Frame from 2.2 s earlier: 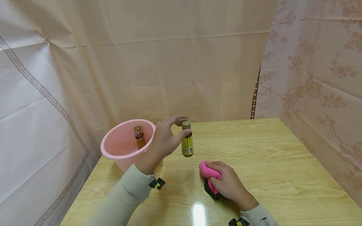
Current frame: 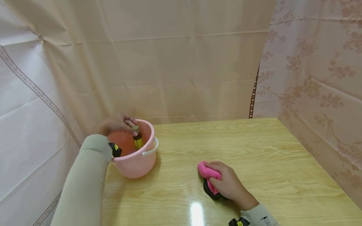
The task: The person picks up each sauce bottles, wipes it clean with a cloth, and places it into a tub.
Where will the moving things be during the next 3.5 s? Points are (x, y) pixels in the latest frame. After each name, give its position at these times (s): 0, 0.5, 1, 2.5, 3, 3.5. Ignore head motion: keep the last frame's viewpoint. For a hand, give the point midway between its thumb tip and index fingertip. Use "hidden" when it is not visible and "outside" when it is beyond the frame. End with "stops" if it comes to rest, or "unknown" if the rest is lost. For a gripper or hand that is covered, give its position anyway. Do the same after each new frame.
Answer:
pink and black cloth: (210, 178) (210, 178) (210, 178) (212, 173) (230, 154) (236, 158)
left hand: (138, 130) (139, 134) (138, 135) (139, 125) (154, 135) (160, 159)
right hand: (207, 170) (207, 170) (207, 170) (209, 164) (230, 150) (235, 159)

